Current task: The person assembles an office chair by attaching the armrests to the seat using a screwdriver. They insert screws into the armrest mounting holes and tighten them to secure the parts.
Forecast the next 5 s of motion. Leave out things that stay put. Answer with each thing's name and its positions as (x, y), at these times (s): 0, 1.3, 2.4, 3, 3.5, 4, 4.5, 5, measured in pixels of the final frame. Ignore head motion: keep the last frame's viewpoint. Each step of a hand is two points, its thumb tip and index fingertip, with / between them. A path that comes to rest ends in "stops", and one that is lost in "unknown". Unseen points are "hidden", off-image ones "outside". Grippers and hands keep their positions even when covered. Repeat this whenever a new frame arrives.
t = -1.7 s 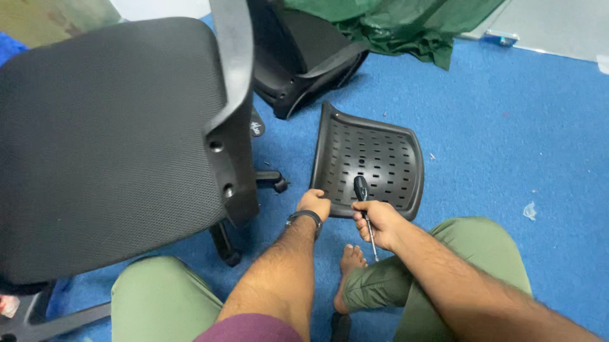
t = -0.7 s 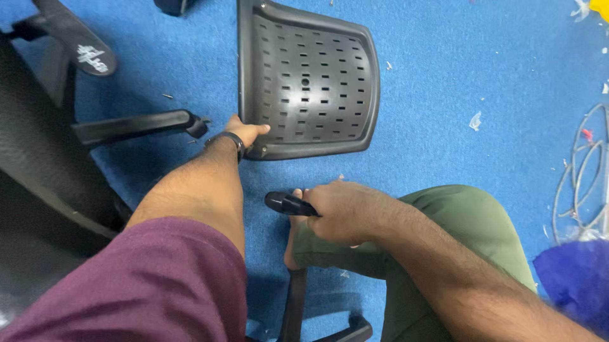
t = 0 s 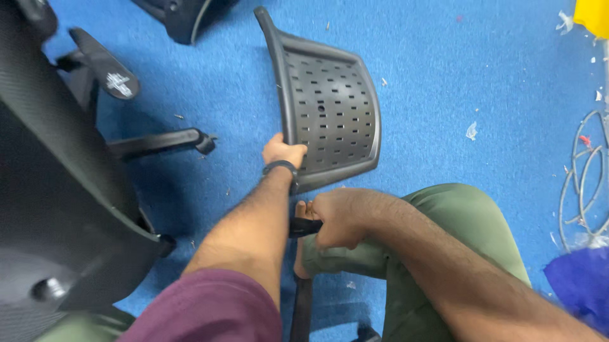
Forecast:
black perforated plastic backrest: (324, 106) hidden hidden outside outside outside outside outside
black-handled screwdriver: (309, 226) (296, 272) outside (113, 322) (103, 325) (111, 307) (104, 315) (88, 289)
left hand: (306, 145)/(293, 137) (222, 242)/(203, 174) unknown
right hand: (330, 246)/(332, 242) (277, 235)/(285, 252) outside (50, 324)/(57, 312) (44, 332)/(43, 311) (61, 307)/(62, 294) (8, 295)/(18, 309) (19, 282)/(43, 284)

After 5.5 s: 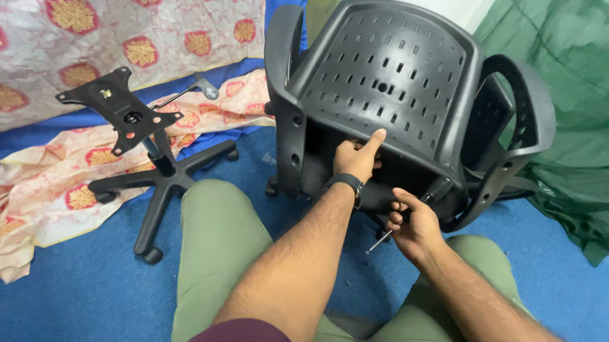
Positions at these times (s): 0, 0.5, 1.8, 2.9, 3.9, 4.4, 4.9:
black perforated plastic backrest: (383, 85) (438, 150) stops
black-handled screwdriver: (412, 213) (391, 242) (391, 309) outside (370, 340) (402, 279) (384, 290)
left hand: (383, 134)/(373, 152) (347, 265)/(336, 275) (345, 281)/(348, 279) outside/(344, 338) (334, 326)/(334, 324) (336, 317)/(336, 315) (340, 312)/(340, 311)
right hand: (398, 192)/(396, 189) (377, 232)/(380, 237) (376, 297)/(378, 298) outside (352, 324)/(350, 326) (384, 270)/(381, 271) unknown

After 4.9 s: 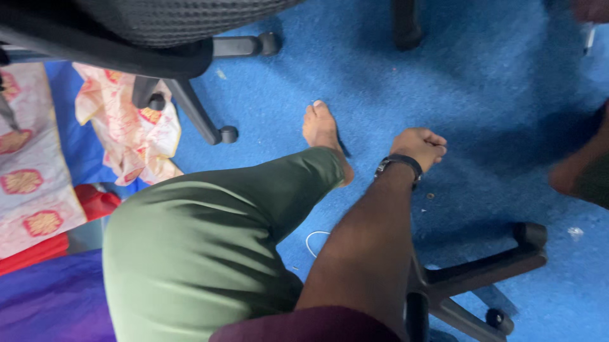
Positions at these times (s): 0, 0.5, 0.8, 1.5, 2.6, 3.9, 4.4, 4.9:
black-handled screwdriver: (529, 94) (491, 122) (492, 122) outside outside hidden outside outside
small metal screws: hidden hidden hidden (531, 6) outside hidden hidden outside
left hand: (444, 148)/(445, 145) (423, 139)/(426, 140) (433, 134)/(434, 131) outside outside unknown

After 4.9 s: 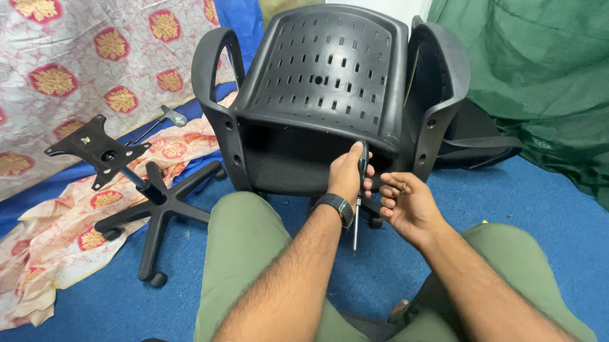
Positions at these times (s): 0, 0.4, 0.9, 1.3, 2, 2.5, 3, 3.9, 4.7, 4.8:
black perforated plastic backrest: (321, 79) (321, 79) (321, 79) (321, 79) (334, 66) (322, 63) (318, 54) (296, 67) (304, 75) (303, 69)
black-handled screwdriver: (360, 190) (359, 202) (373, 198) (391, 193) (410, 192) (388, 197) (411, 194) (399, 189) (378, 196) (377, 198)
black office chair with armrests: (304, 160) (304, 160) (304, 160) (304, 160) (304, 160) (304, 160) (304, 160) (304, 160) (304, 160) (317, 167)
left hand: (359, 143)/(371, 157) (374, 170)/(369, 178) (383, 155)/(384, 165) (398, 141)/(400, 161) (311, 108)/(318, 111) (305, 130)/(304, 128) (321, 154)/(320, 150) (264, 145)/(268, 138) (275, 137)/(274, 138) (263, 127)/(265, 129)
right hand: (396, 177)/(387, 179) (396, 175)/(387, 168) (404, 168)/(396, 174) (407, 178)/(396, 178) (462, 179)/(422, 186) (407, 194)/(386, 199) (419, 189)/(405, 201) (403, 185)/(394, 199) (374, 193)/(373, 208) (376, 194)/(374, 211)

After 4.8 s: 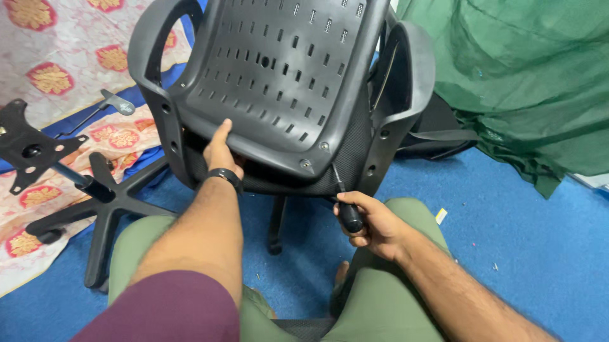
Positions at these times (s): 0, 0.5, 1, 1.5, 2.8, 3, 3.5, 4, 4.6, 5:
black perforated plastic backrest: (269, 63) (291, 69) (288, 73) stops
black-handled screwdriver: (344, 200) (349, 209) (335, 179) (352, 157) (287, 200) (263, 178) (247, 158) (258, 160) (252, 180) (257, 175)
black office chair with armrests: (276, 176) (284, 182) (243, 170) stops
left hand: (227, 122)/(230, 124) (255, 120)/(255, 119) (269, 164)/(299, 179) (323, 183)/(338, 180) (281, 181)/(278, 177) (254, 146)/(254, 152) (249, 104)/(253, 106) (252, 109)/(247, 109) (252, 122)/(255, 122) (252, 121)/(255, 122)
right hand: (343, 197)/(341, 214) (346, 219)/(344, 228) (335, 177)/(325, 195) (330, 178)/(324, 182) (357, 186)/(350, 196) (358, 204)/(349, 197) (357, 204)/(352, 199) (374, 187)/(373, 188) (365, 190)/(365, 192) (366, 191)/(364, 195)

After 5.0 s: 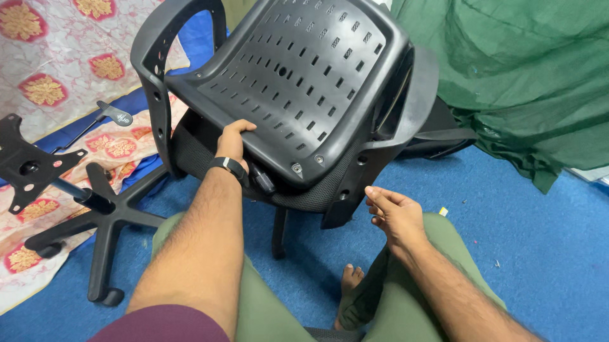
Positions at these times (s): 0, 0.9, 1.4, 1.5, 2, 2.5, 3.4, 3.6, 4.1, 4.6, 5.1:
black perforated plastic backrest: (285, 72) (264, 52) (263, 57) (264, 56) (274, 56) (272, 53) (279, 75) (281, 76) (281, 76) (281, 70) (287, 74)
black-handled screwdriver: (259, 178) (310, 188) (311, 194) (310, 192) (324, 192) (315, 190) (292, 203) (296, 195) (334, 183) (339, 179) (398, 153)
black office chair with armrests: (281, 190) (268, 179) (264, 185) (263, 185) (270, 185) (265, 182) (266, 180) (278, 178) stops
small metal screws: hidden (372, 190) (376, 186) (376, 184) (388, 184) (382, 184) (385, 186) hidden hidden hidden hidden
left hand: (253, 123)/(255, 123) (295, 163)/(297, 156) (295, 169)/(300, 160) (295, 168)/(299, 159) (310, 162)/(312, 155) (299, 155)/(298, 151) (270, 143)/(277, 164) (266, 157)/(279, 167) (318, 108)/(326, 123) (309, 101)/(286, 82) (315, 110)/(290, 85)
right hand: (370, 190)/(368, 194) (348, 196)/(367, 189) (352, 195)/(370, 178) (353, 193)/(371, 176) (366, 189)/(383, 176) (357, 186)/(374, 174) (365, 181)/(376, 178) (346, 191)/(353, 191) (324, 209)/(332, 221) (338, 209)/(339, 207) (376, 185)/(379, 181)

